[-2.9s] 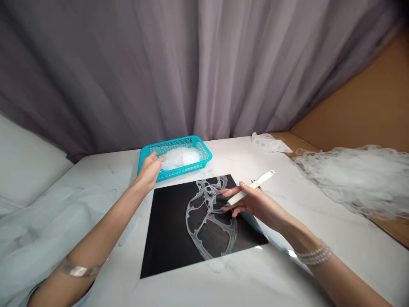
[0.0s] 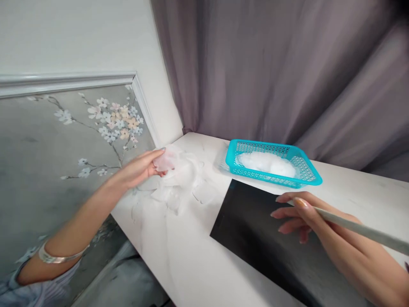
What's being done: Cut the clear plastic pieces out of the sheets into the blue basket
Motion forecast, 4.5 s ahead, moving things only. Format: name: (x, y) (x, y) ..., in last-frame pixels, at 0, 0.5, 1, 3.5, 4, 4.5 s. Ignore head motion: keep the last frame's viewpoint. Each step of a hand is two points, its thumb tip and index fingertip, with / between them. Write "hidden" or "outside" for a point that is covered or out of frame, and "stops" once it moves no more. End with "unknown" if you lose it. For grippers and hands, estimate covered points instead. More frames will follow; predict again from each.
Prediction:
white craft knife: (350, 225) (397, 274) hidden hidden (245, 180) outside
clear molded plastic sheet: hidden hidden hidden (177, 182) (213, 161) (255, 181)
clear plastic piece: (166, 159) (258, 210) (341, 198) hidden hidden hidden
left hand: (167, 152)/(172, 158) (253, 182)/(284, 212) (313, 189)/(346, 199) (193, 172)/(198, 173) (218, 139)/(216, 148) (283, 107)/(277, 121)
right hand: (298, 206)/(281, 201) (284, 211)/(273, 224) (385, 206)/(379, 228) unknown

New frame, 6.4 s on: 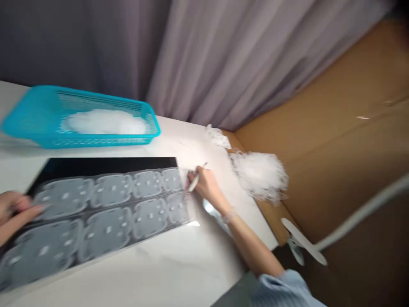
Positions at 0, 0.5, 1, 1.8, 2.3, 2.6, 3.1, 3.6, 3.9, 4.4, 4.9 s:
white craft knife: (197, 178) (192, 177) (206, 172) (208, 175) (178, 166) (173, 166) (165, 163) (163, 186) (162, 193) (235, 163) (224, 161)
clear molded plastic sheet: hidden (127, 203) (120, 206) (104, 213) (100, 215) (99, 215) (95, 215) (92, 223) (91, 219) (99, 215) (90, 213)
pink thread snips: hidden (190, 173) (203, 168) (202, 172) stops
right hand: (193, 176)/(197, 179) (194, 177)/(194, 174) (207, 172)/(206, 170) (193, 159)/(187, 162) (157, 164)/(157, 169) (156, 164)/(154, 171) (152, 162)/(152, 173) (150, 175)/(147, 176) (151, 177)/(145, 169) (210, 158)/(210, 155) (205, 154)/(202, 149)

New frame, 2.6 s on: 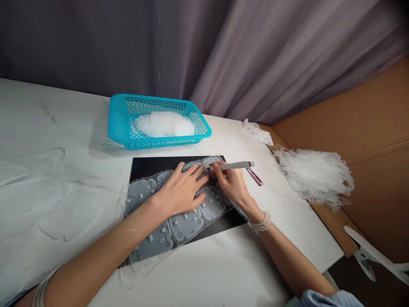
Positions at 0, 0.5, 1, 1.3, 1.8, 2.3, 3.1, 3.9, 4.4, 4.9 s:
white craft knife: (231, 165) (223, 163) (223, 185) (221, 192) (295, 164) (299, 164) (258, 180) (262, 169) (267, 169) (264, 184)
clear molded plastic sheet: (178, 210) (174, 209) (173, 216) (172, 212) (177, 209) (182, 210) (190, 210) stops
clear plastic piece: hidden hidden hidden hidden (240, 160) (250, 159) (214, 175) (204, 170) (207, 167) (205, 163)
left hand: (205, 191)/(209, 177) (205, 192)/(207, 179) (204, 193)/(205, 179) (203, 193)/(204, 174) (201, 192)/(209, 175) (212, 180)/(214, 169) (224, 170)/(223, 173) (202, 155)/(211, 156) (191, 148)/(211, 155) (195, 156)/(200, 153)
right hand: (215, 163)/(210, 170) (210, 162)/(210, 172) (209, 174)/(204, 174) (208, 175)/(200, 168) (263, 157)/(261, 154) (271, 155)/(265, 150) (229, 165)/(247, 169) (222, 165)/(241, 165) (225, 162)/(247, 166) (224, 167)/(244, 176)

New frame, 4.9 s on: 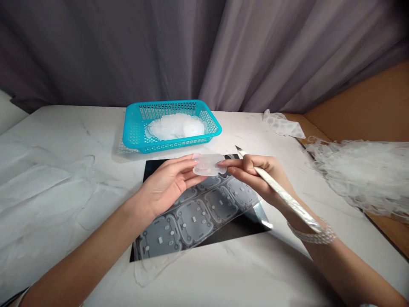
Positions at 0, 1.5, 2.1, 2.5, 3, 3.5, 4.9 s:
white craft knife: (280, 190) (262, 134) (273, 211) (266, 215) (254, 236) (393, 196) (298, 187)
clear molded plastic sheet: (192, 213) (188, 205) (185, 206) (185, 205) (182, 204) (179, 205) (181, 209)
clear plastic piece: hidden hidden hidden hidden hidden (306, 179) (238, 191)
left hand: (199, 158)/(205, 154) (217, 193)/(227, 183) (222, 218)/(238, 203) (223, 219)/(237, 204) (223, 220)/(233, 205) (223, 219)/(235, 203) (227, 190)/(225, 213)
right hand: (229, 169)/(255, 179) (235, 122)/(228, 129) (245, 199)/(235, 197) (243, 201)/(236, 206) (237, 206)/(226, 194) (334, 177)/(326, 174) (286, 172)/(264, 175)

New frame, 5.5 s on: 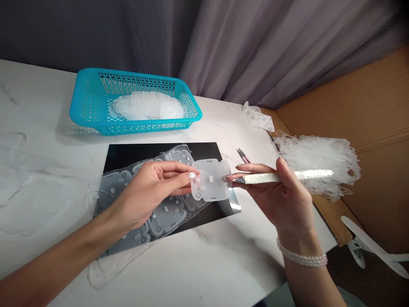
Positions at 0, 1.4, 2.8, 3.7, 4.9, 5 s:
white craft knife: (282, 177) (258, 161) (192, 258) (268, 211) (261, 211) (260, 210)
clear molded plastic sheet: (150, 202) (154, 203) (156, 193) (150, 196) (141, 195) (141, 195)
clear plastic piece: hidden hidden hidden (216, 179) (193, 208) (192, 208)
left hand: (198, 171)/(201, 173) (164, 163)/(175, 159) (165, 211)/(176, 203) (161, 211)/(181, 200) (174, 210)/(192, 213) (172, 209)/(192, 216)
right hand: (279, 157)/(243, 169) (264, 152)/(250, 155) (183, 218)/(175, 214) (240, 188)/(233, 177) (258, 184)/(222, 194) (256, 184)/(223, 195)

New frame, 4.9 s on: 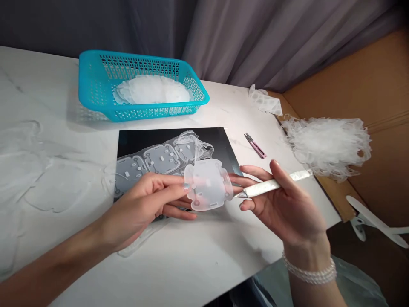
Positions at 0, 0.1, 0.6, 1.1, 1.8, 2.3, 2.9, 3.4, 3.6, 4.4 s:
white craft knife: (275, 184) (274, 184) (272, 183) (280, 189) (260, 157) (241, 154) (290, 157) (207, 155) (203, 156) (187, 185)
clear molded plastic sheet: (160, 173) (160, 173) (160, 173) (160, 173) (160, 173) (163, 184) (168, 179) (160, 183) stops
clear plastic piece: (208, 184) (207, 185) (209, 187) (205, 195) (137, 68) hidden hidden hidden hidden hidden
left hand: (192, 185)/(207, 189) (190, 184)/(208, 191) (193, 184)/(204, 198) (190, 178)/(205, 182) (129, 73)/(108, 37) (182, 142)/(187, 142) (207, 127)/(227, 120) (165, 167)/(175, 158) (164, 168)/(172, 161) (163, 170)/(172, 158)
right hand: (271, 160)/(235, 172) (270, 161)/(237, 172) (268, 159)/(242, 171) (277, 164)/(243, 175) (249, 143)/(229, 151) (233, 139)/(217, 148) (281, 140)/(258, 149) (183, 148)/(178, 150) (180, 150)/(173, 154) (176, 163)/(171, 167)

